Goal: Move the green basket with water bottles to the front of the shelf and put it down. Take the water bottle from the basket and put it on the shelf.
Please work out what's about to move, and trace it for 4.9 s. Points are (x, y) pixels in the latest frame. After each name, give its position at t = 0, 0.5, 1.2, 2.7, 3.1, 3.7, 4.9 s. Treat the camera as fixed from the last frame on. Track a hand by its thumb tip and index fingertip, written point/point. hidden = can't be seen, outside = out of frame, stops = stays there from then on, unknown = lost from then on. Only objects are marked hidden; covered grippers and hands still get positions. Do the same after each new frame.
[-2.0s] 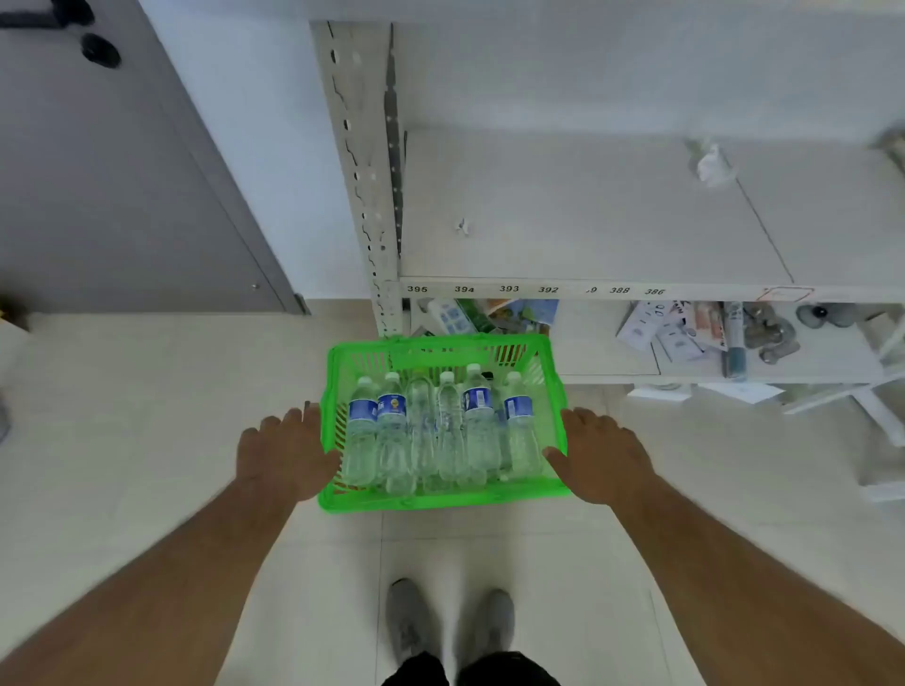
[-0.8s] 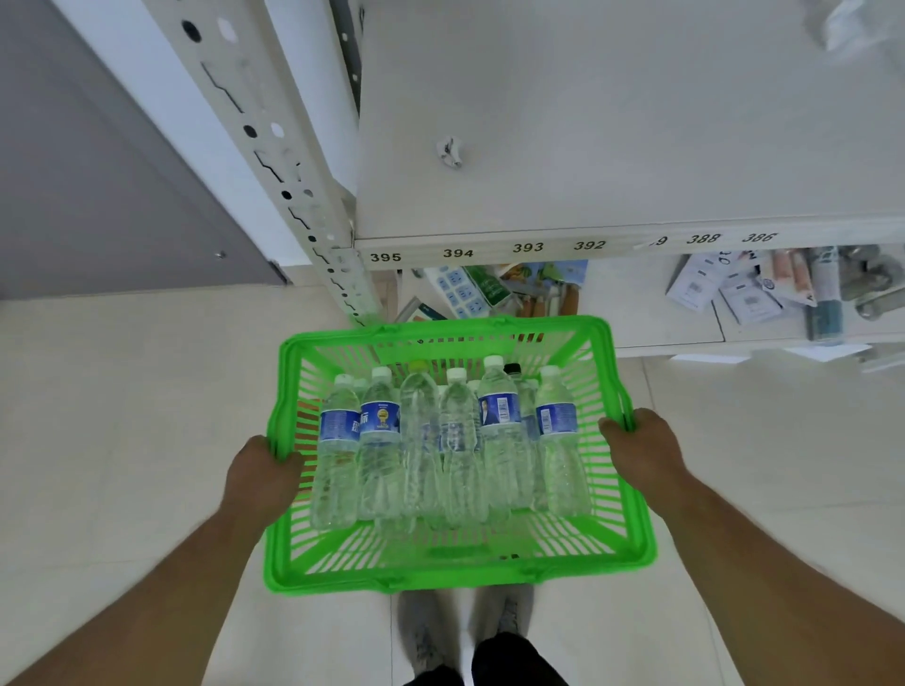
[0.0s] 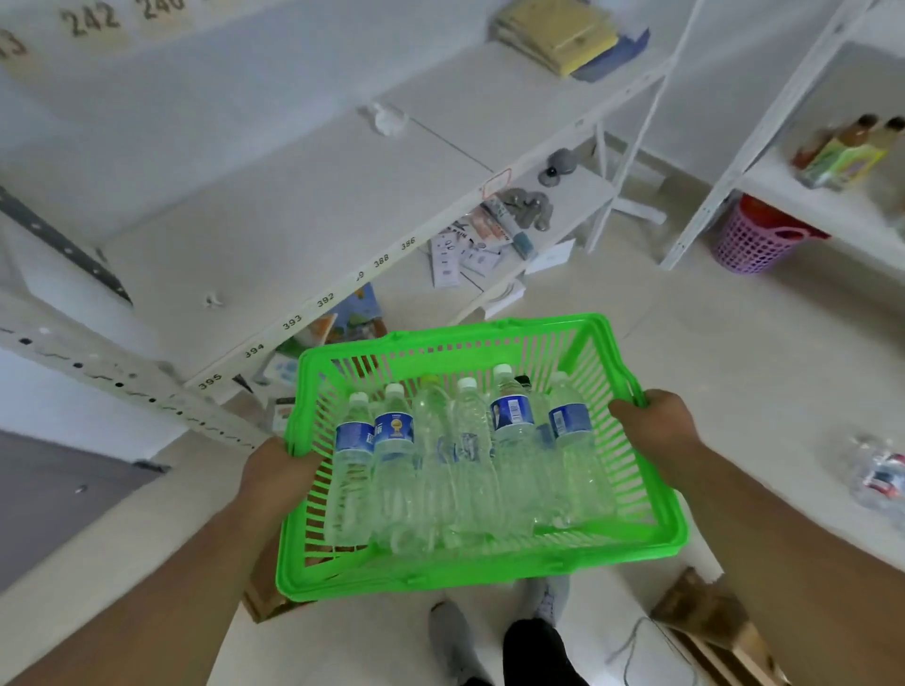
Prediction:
green plastic basket: (474, 457) (672, 407) (831, 289) (779, 258) (756, 281) (749, 287) (763, 267)
water bottle with blue label: (352, 468) (352, 468) (352, 468) (352, 468) (352, 468) (352, 468) (688, 282)
water bottle with blue and gold label: (396, 465) (396, 465) (396, 465) (396, 465) (396, 465) (396, 465) (703, 291)
left hand: (326, 451)/(314, 467) (505, 350)/(498, 356) (687, 232)/(683, 235) (703, 226)/(696, 233) (690, 252)/(682, 261) (687, 261)/(678, 267) (693, 288)/(685, 287)
right hand: (612, 407)/(626, 424) (830, 418)/(841, 440) outside (853, 302)/(842, 310) (820, 321)/(812, 328) (802, 330)/(801, 336) (701, 285)/(700, 292)

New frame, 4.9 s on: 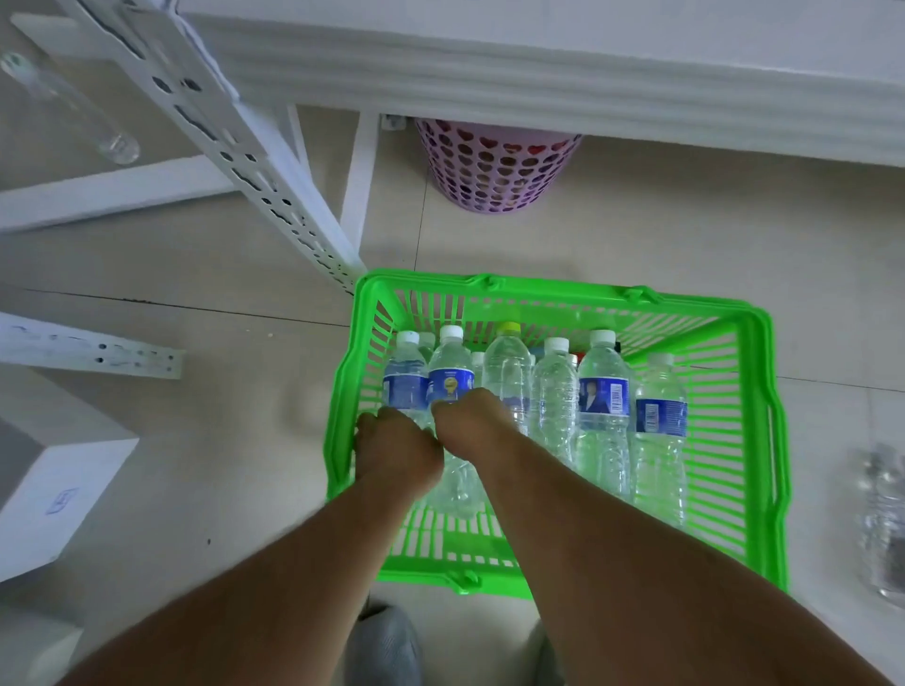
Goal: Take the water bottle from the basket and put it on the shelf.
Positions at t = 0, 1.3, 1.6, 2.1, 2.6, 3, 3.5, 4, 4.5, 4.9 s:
water bottle with blue label: (404, 410) (435, 424) (395, 430) hidden hidden hidden hidden hidden hidden hidden
water bottle with blue and gold label: (452, 417) (508, 434) (612, 453) hidden hidden hidden hidden hidden hidden hidden
left hand: (423, 430)/(405, 428) (454, 423)/(424, 457) (428, 456)/(371, 532) unknown
right hand: (439, 407)/(448, 420) (482, 435)/(504, 436) (592, 508)/(623, 445) unknown

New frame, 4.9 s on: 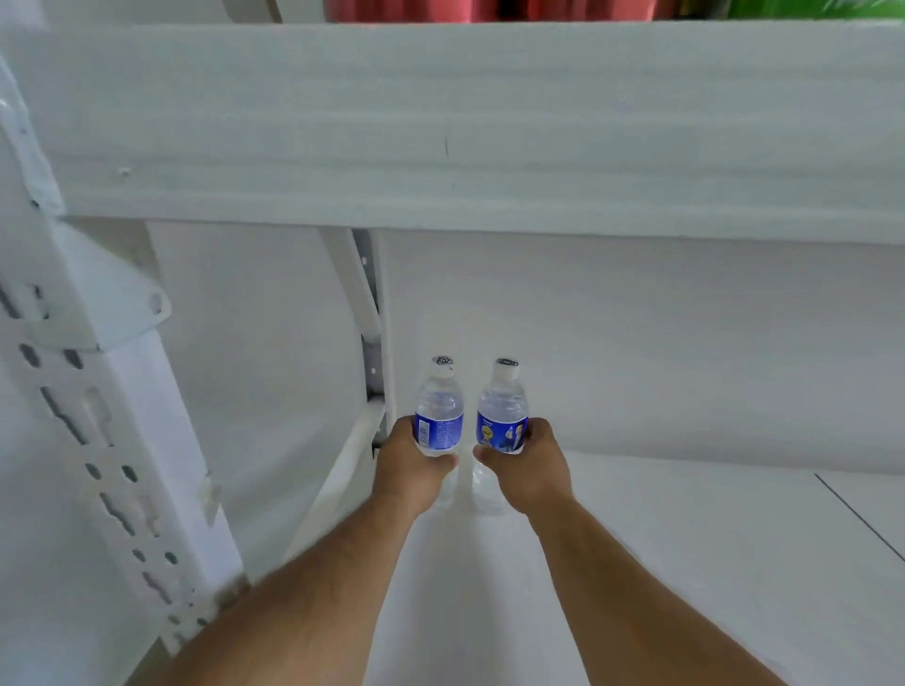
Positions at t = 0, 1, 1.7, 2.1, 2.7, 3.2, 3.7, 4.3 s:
water bottle with blue label: (438, 431) (429, 408) (430, 398) stops
water bottle with blue and gold label: (501, 434) (476, 410) (472, 401) stops
left hand: (457, 460)/(432, 425) (448, 433)/(426, 408) (441, 475)/(411, 437) (469, 649)/(444, 551) outside outside outside outside
right hand: (478, 447)/(509, 432) (464, 439)/(482, 418) (476, 463)/(501, 445) (506, 649)/(532, 569) outside unknown

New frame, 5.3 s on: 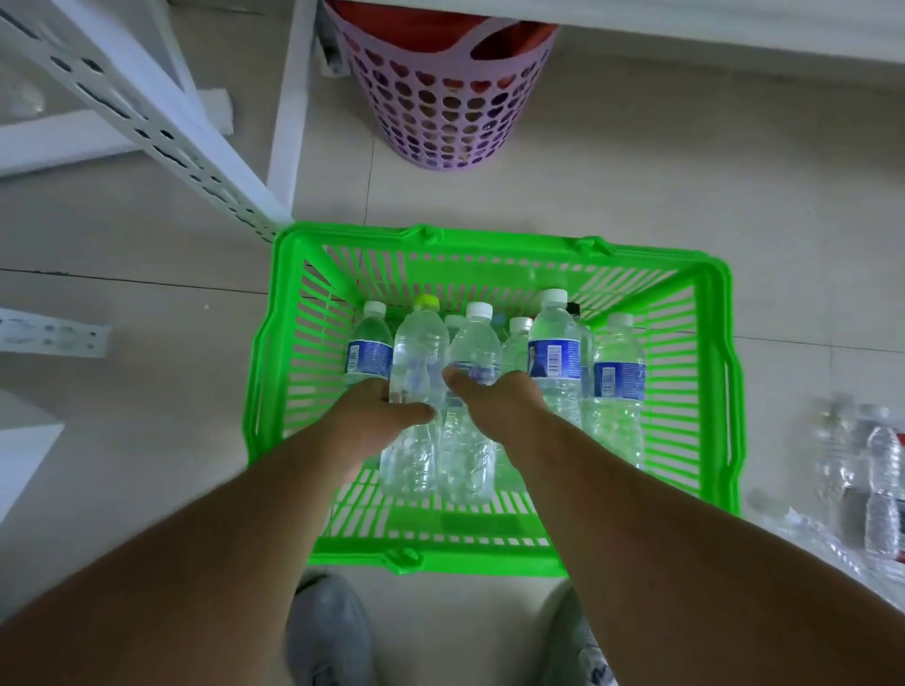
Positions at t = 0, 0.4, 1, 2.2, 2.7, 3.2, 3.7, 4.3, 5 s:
clear bottle with green cap: (416, 396) (394, 420) hidden hidden hidden hidden hidden hidden hidden
clear bottle with white cap: (471, 403) (523, 387) hidden hidden hidden hidden hidden hidden hidden
left hand: (437, 413)/(422, 406) (410, 472)/(388, 427) unknown
right hand: (448, 363)/(484, 395) (482, 364)/(517, 347) unknown

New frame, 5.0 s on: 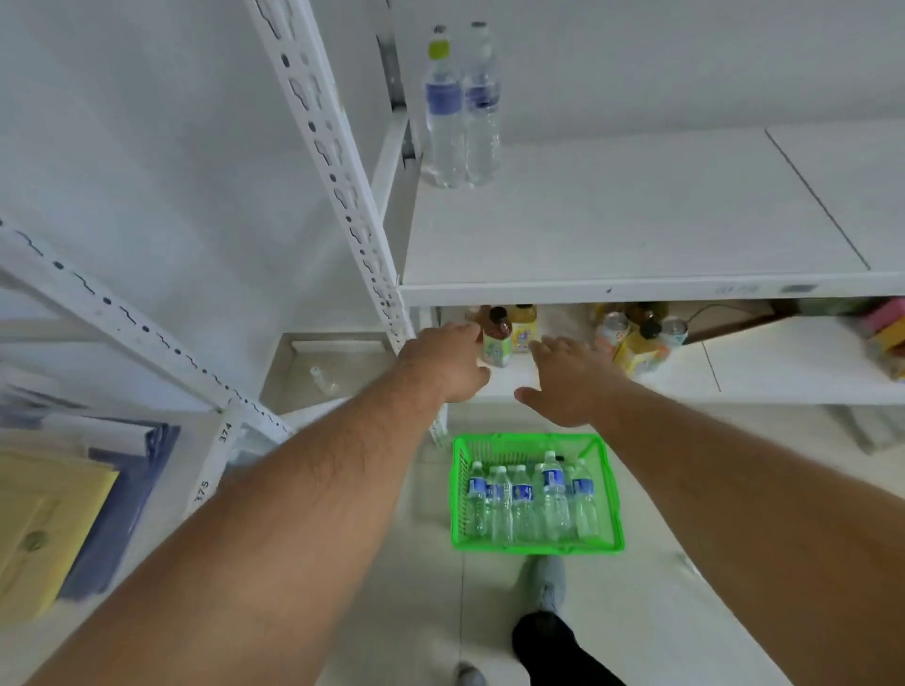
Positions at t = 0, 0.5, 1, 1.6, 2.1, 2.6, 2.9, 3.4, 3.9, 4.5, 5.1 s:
clear bottle with white cap: (501, 504) (501, 504) (501, 504) (501, 504) (501, 504) (503, 503) (502, 504) (508, 477) (485, 403) (437, 272) (455, 171)
water bottle with blue label: (554, 494) (554, 494) (554, 494) (554, 494) (554, 494) (554, 489) (556, 490) (555, 459) (554, 362) (551, 213) (533, 137)
left hand: (486, 370)/(473, 330) (523, 513)/(500, 458) (548, 536)/(514, 497) (529, 499)/(504, 480) (517, 505)/(496, 494) (515, 509)/(488, 504) (511, 513)/(500, 518) (515, 490)/(505, 491) (500, 433)/(488, 417) (457, 310)/(433, 285) (474, 191)/(451, 177)
right hand: (513, 386)/(534, 342) (573, 520)/(596, 473) (609, 540)/(623, 507) (563, 496)/(583, 483) (548, 498)/(567, 494) (539, 483)/(562, 487) (542, 481)/(560, 486) (543, 452)/(556, 446) (538, 360)/(552, 337) (525, 176)/(551, 170) (512, 114)/(531, 102)

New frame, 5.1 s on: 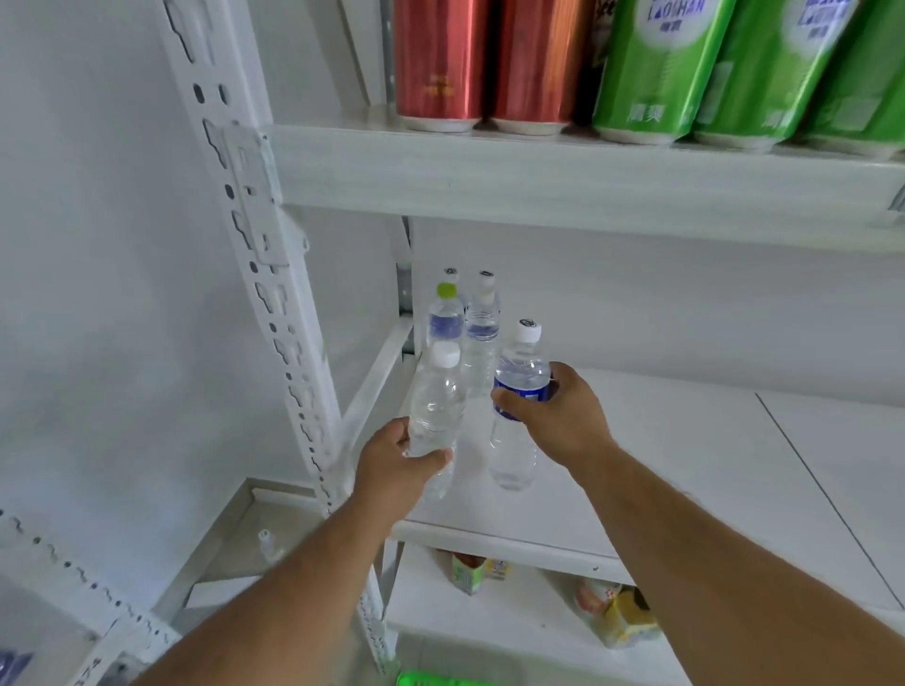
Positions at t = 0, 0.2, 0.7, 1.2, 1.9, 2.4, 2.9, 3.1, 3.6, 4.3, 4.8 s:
clear bottle with white cap: (436, 419) (433, 396) (438, 372) (438, 366) (440, 367) (440, 367) (440, 367) (440, 367) (440, 367) hidden hidden
water bottle with blue label: (519, 405) (503, 378) (481, 359) (478, 367) (478, 369) (478, 369) (478, 369) (478, 369) (478, 369) hidden hidden
left hand: (450, 449)/(431, 425) (447, 421)/(434, 403) (447, 395)/(440, 377) (449, 388)/(429, 368) (442, 433)/(425, 398) (412, 572)/(407, 497) outside outside outside outside outside
right hand: (497, 393)/(519, 376) (484, 369)/(503, 355) (464, 351)/(483, 342) (457, 369)/(482, 353) (474, 424)/(499, 406) (457, 576)/(495, 511) outside outside outside outside outside

